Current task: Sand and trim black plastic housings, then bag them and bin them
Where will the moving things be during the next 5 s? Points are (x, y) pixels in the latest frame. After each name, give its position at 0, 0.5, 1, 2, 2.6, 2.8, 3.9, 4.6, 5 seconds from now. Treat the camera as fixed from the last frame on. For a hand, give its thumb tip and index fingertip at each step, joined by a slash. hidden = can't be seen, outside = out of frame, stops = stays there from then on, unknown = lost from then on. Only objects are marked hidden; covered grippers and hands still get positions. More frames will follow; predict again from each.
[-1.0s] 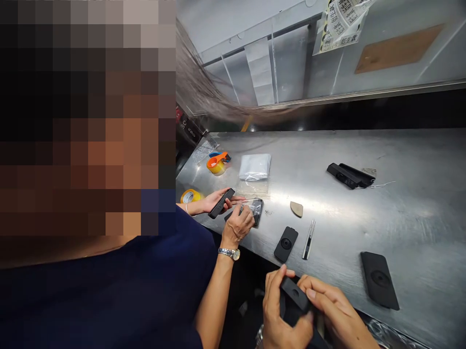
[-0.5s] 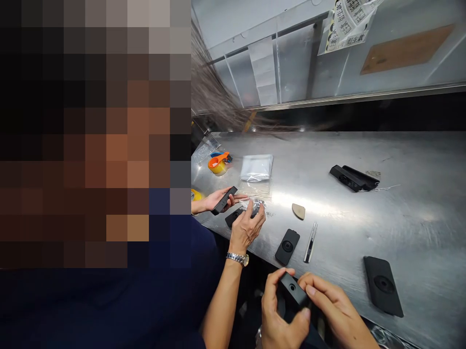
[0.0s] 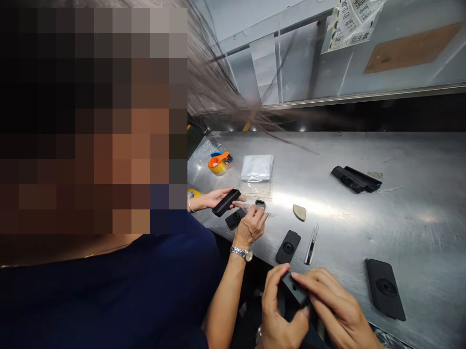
black plastic housing: (294, 293) (293, 293) (289, 286) (286, 284) (289, 288) (289, 291) (301, 311) (307, 322) (306, 322)
left hand: (302, 308)/(285, 269) (303, 307)/(284, 271) (296, 298)/(281, 267) (299, 295)/(281, 266) (300, 299)/(287, 271) (285, 288)/(277, 266) (283, 281)/(278, 262) (301, 335)/(301, 298) (300, 333)/(301, 298)
right hand: (311, 294)/(293, 275) (319, 300)/(305, 293) (317, 293)/(298, 282) (308, 291)/(290, 279) (292, 279)/(293, 292) (293, 278)/(303, 296) (299, 294)/(317, 315) (305, 299)/(320, 322) (303, 296)/(322, 319)

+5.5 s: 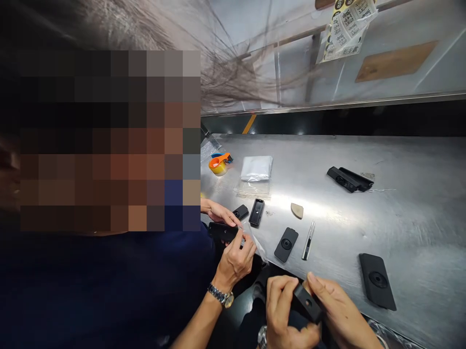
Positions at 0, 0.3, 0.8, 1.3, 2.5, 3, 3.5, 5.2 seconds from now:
black plastic housing: (307, 303) (305, 305) (307, 304) (305, 303) hidden hidden hidden (327, 334)
beige sanding pad: (297, 210) (297, 210) (297, 210) (297, 210) (310, 253) (313, 280) (316, 280) (400, 326)
left hand: (306, 310)/(300, 282) (319, 322)/(296, 282) (305, 311)/(297, 282) (319, 317)/(297, 281) unknown
right hand: (303, 272)/(310, 302) (306, 280)/(315, 306) (309, 288)/(320, 307) (313, 294)/(311, 306) (303, 251)/(301, 250) (310, 287)/(311, 295) (313, 290)/(315, 299) (385, 311)/(374, 317)

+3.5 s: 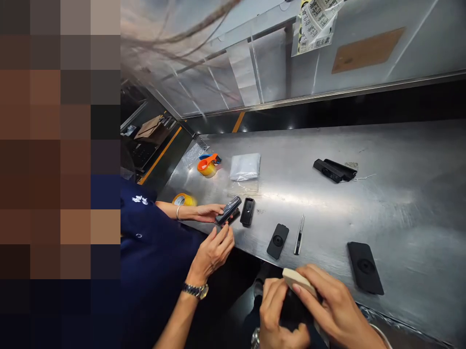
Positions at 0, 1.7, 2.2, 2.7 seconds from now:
black plastic housing: hidden (320, 332) outside outside
beige sanding pad: (299, 282) (384, 323) outside outside
right hand: (298, 292)/(301, 301) (366, 306)/(358, 313) outside (363, 338)/outside

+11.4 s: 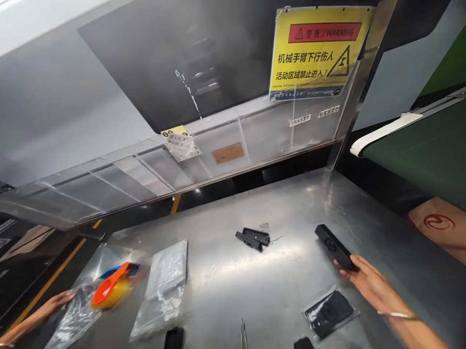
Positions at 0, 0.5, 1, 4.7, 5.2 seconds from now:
black plastic housing: (335, 247) outside hidden hidden hidden
left hand: (80, 295)/(100, 280) outside unknown

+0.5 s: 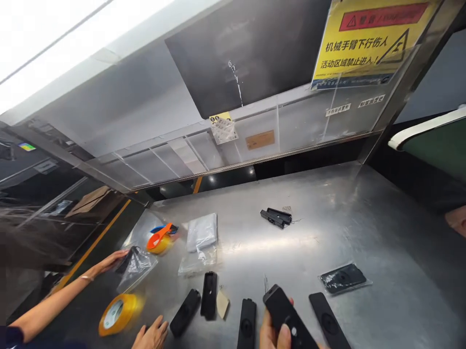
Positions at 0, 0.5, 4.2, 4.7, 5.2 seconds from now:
black plastic housing: (288, 318) hidden outside outside outside
beige sanding pad: (222, 303) (222, 303) outside outside outside

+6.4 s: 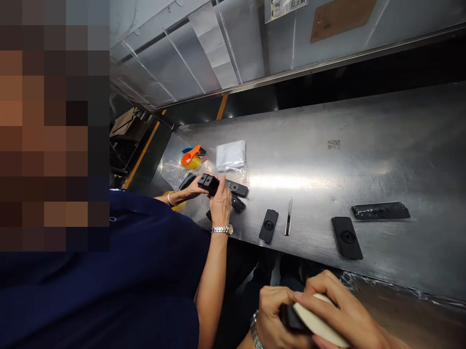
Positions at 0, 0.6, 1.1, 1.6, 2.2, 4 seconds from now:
black plastic housing: (293, 318) (283, 287) (272, 266) (270, 247) (286, 258) (261, 263)
beige sanding pad: (320, 321) (321, 256) (310, 201) stops
left hand: (209, 188)/(227, 175) (303, 301)/(297, 286) (243, 214)/(248, 214) (235, 204)/(245, 198) (229, 199)/(247, 196) (200, 199)/(206, 195)
right hand: (315, 339)/(292, 296) (328, 253)/(309, 244) (307, 202)/(309, 194) (283, 250)/(272, 233) (295, 262)/(279, 243) (290, 217)/(290, 219)

